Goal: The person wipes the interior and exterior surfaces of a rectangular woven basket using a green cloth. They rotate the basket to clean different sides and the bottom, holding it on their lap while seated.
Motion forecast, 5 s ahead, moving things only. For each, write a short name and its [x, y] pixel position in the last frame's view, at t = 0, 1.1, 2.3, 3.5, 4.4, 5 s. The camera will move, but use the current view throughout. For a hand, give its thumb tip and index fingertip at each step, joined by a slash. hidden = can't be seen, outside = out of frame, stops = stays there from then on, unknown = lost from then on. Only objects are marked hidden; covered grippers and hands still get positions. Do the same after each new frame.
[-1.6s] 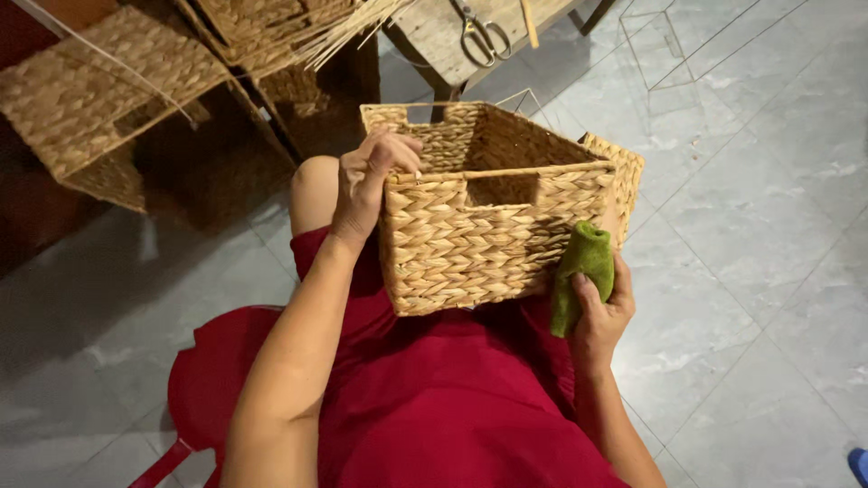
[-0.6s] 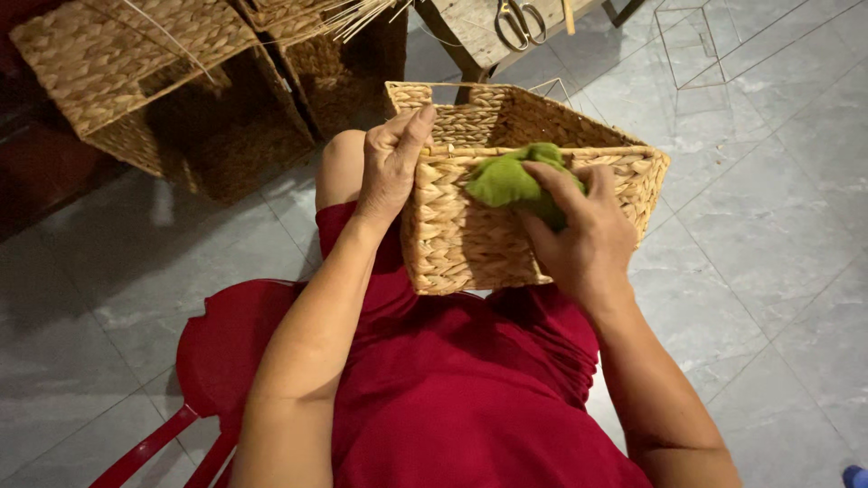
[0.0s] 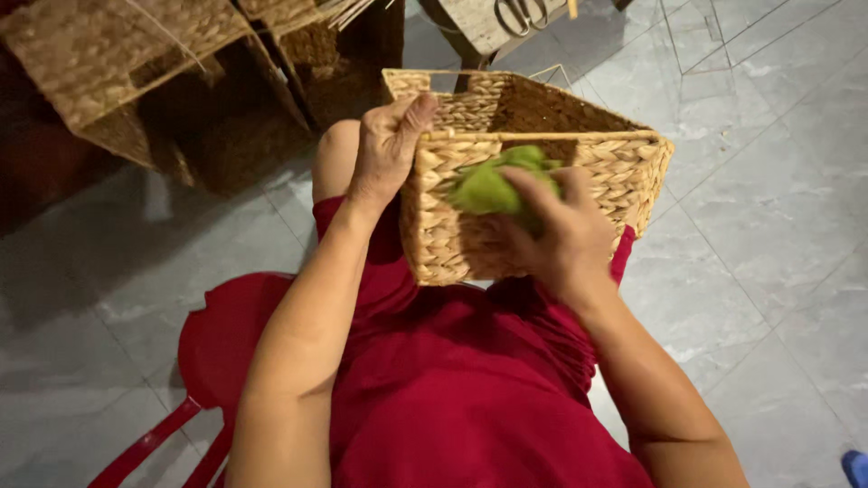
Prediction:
green cloth: [505, 184] [445, 269] [612, 205] [519, 214] [543, 247] [456, 262]
left hand: [431, 102]/[417, 132] [452, 122]/[428, 139] [553, 144]/[510, 151] [543, 141]/[506, 142] [545, 137]/[500, 145] [535, 131]/[498, 146]
right hand: [500, 216]/[506, 169] [472, 297]/[466, 252] [603, 229]/[632, 195] [541, 246]/[556, 202] [551, 274]/[566, 235] [478, 292]/[476, 252]

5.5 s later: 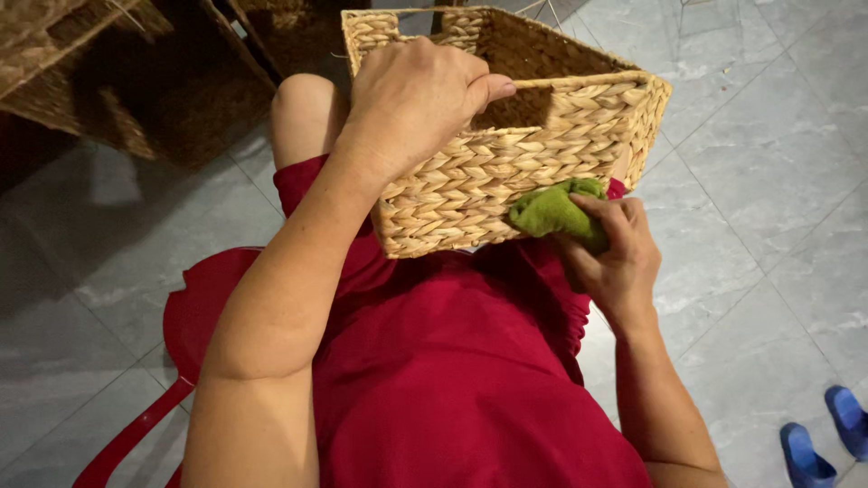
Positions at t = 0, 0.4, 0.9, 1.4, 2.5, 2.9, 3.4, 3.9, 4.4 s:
rectangular woven basket: [499, 130] [497, 131] [494, 135] [496, 131] [497, 133] [508, 136] [499, 146] [483, 184] [504, 202]
green cloth: [559, 211] [469, 211] [498, 197] [452, 157] [584, 205] [546, 156] [639, 187] [660, 166] [731, 166]
left hand: [514, 85]/[472, 102] [508, 87]/[469, 108] [504, 88]/[468, 114] [497, 82]/[465, 105] [512, 82]/[481, 97] [516, 88]/[495, 99] [643, 93]/[609, 91] [584, 65]/[561, 89] [386, 115]/[389, 114]
right hand: [557, 237]/[575, 197] [478, 242]/[482, 195] [508, 226]/[519, 180] [458, 190]/[470, 139] [589, 232]/[607, 193] [550, 194]/[578, 149] [638, 185]/[658, 157] [670, 163]/[677, 131] [752, 155]/[734, 120]

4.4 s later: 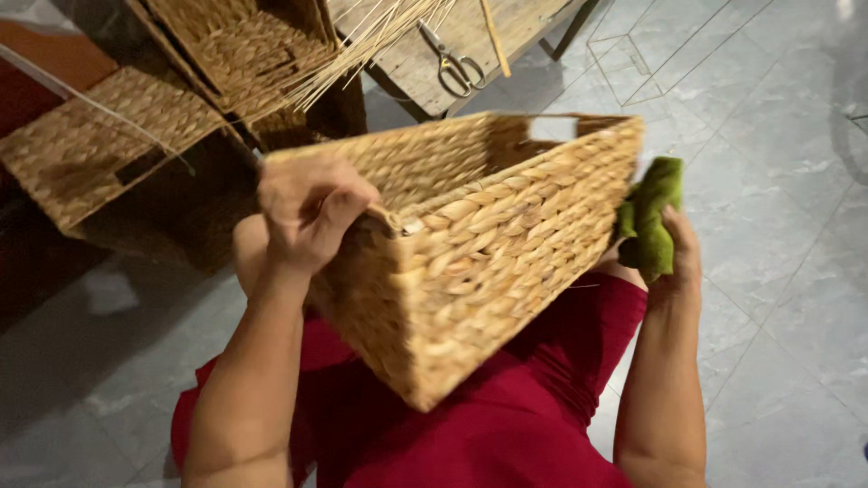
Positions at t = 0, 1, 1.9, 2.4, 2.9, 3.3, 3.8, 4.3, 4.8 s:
rectangular woven basket: [454, 244] [449, 218] [458, 215] stops
green cloth: [652, 217] [579, 235] [469, 198] [570, 192] [566, 193] [456, 205] [428, 227] [358, 262] [438, 260]
left hand: [361, 185]/[364, 187] [343, 163]/[352, 158] [341, 156]/[350, 144] [354, 149]/[362, 156] [359, 149]/[365, 156] [360, 155]/[363, 167] [360, 154]/[360, 165] [358, 149]/[354, 166] [357, 151]/[351, 170]
right hand: [664, 206]/[647, 182] [575, 240]/[591, 220] [478, 216]/[485, 184] [563, 209]/[582, 176] [576, 215]/[579, 178] [469, 227]/[477, 189] [444, 248]/[436, 214] [378, 285]/[361, 252] [452, 286]/[440, 250]

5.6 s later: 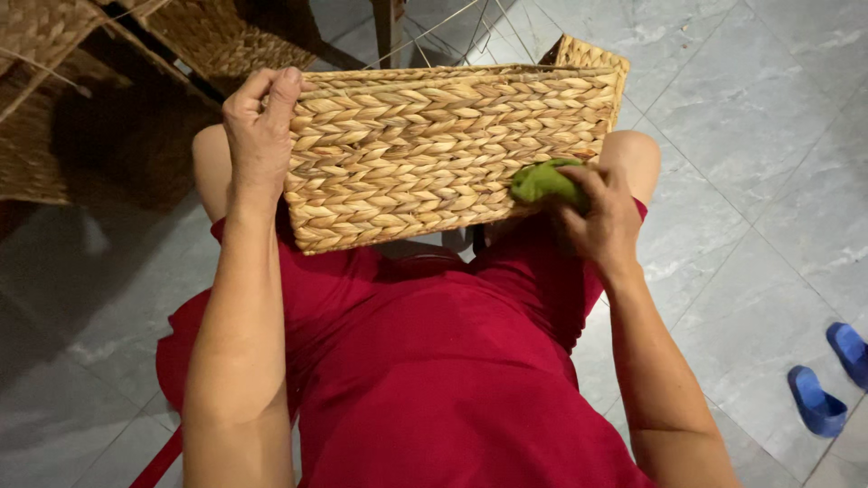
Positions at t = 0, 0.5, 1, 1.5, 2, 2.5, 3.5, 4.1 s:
green cloth: [547, 183] [479, 172] [558, 131] [594, 117] [315, 126] [436, 110] [406, 137] [490, 106]
left hand: [293, 72]/[308, 91] [289, 71]/[300, 95] [292, 74]/[298, 101] [299, 74]/[304, 102] [238, 58]/[314, 89] [275, 69]/[317, 94] [290, 72]/[314, 98] [288, 73]/[308, 100]
right hand: [555, 206]/[562, 168] [501, 195]/[504, 151] [558, 158]/[577, 114] [593, 131]/[615, 94] [330, 166]/[309, 108] [440, 133]/[430, 87] [410, 168]/[416, 116] [494, 122]/[504, 77]

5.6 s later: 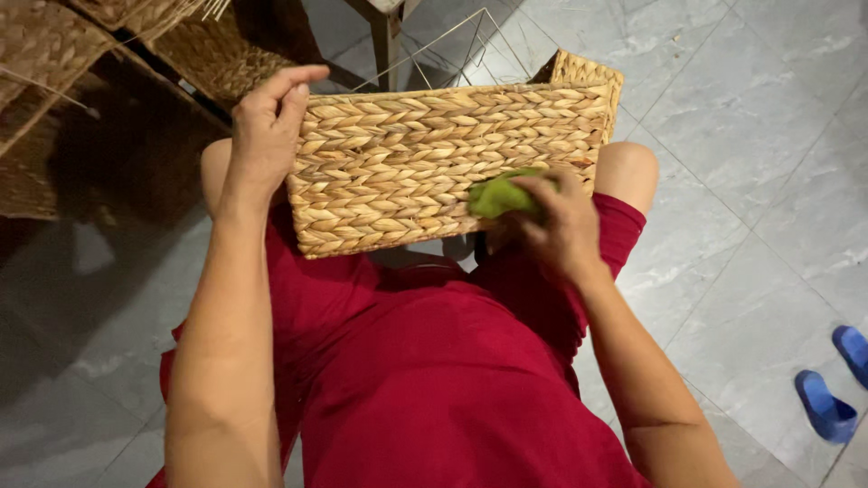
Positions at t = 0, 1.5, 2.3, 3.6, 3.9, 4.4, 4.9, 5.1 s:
green cloth: [505, 195] [558, 167] [566, 188] [475, 146] [551, 131] [457, 126] [441, 146] [358, 194]
left hand: [307, 85]/[321, 73] [417, 87]/[399, 96] [411, 84]/[392, 101] [395, 82]/[387, 96] [401, 73]/[385, 110] [395, 75]/[387, 104] [403, 66]/[398, 94] [394, 67]/[394, 93]
right hand: [515, 220]/[517, 180] [564, 184]/[574, 147] [572, 201]/[579, 164] [488, 168]/[494, 125] [553, 151]/[570, 110] [471, 149]/[476, 105] [464, 179]/[462, 130] [375, 220]/[360, 171]

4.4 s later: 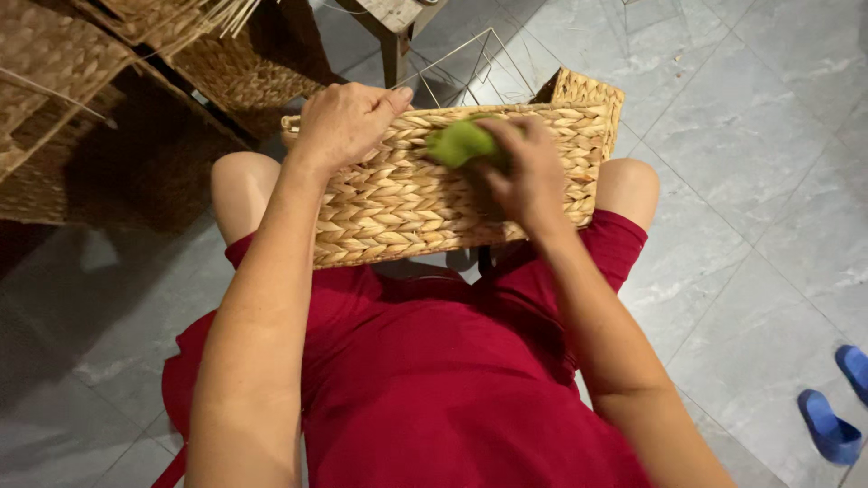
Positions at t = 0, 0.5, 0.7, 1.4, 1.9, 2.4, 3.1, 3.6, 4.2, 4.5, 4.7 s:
rectangular woven basket: [448, 182] [457, 181] [453, 180] [454, 181] [455, 185] [451, 183] [457, 188] [455, 187] [493, 196] [470, 192] [466, 195]
green cloth: [465, 144] [449, 163] [367, 208] [360, 157] [435, 163] [484, 191] [617, 171] [703, 189] [682, 192] [614, 204] [603, 203]
left hand: [407, 94]/[397, 121] [414, 86]/[408, 112] [406, 87]/[404, 110] [389, 52]/[407, 88] [398, 64]/[409, 94] [402, 74]/[401, 94] [439, 119]/[421, 131] [649, 81]/[576, 113] [416, 58]/[420, 86] [308, 79]/[334, 117] [316, 111]/[349, 133]
right hand: [478, 166]/[484, 124] [471, 196]/[470, 148] [382, 233]/[370, 186] [377, 184]/[369, 137] [444, 195]/[441, 150] [493, 213]/[498, 175] [615, 161]/[632, 138] [714, 181]/[746, 140] [691, 181]/[704, 156] [620, 198]/[647, 170] [602, 196]/[633, 165]

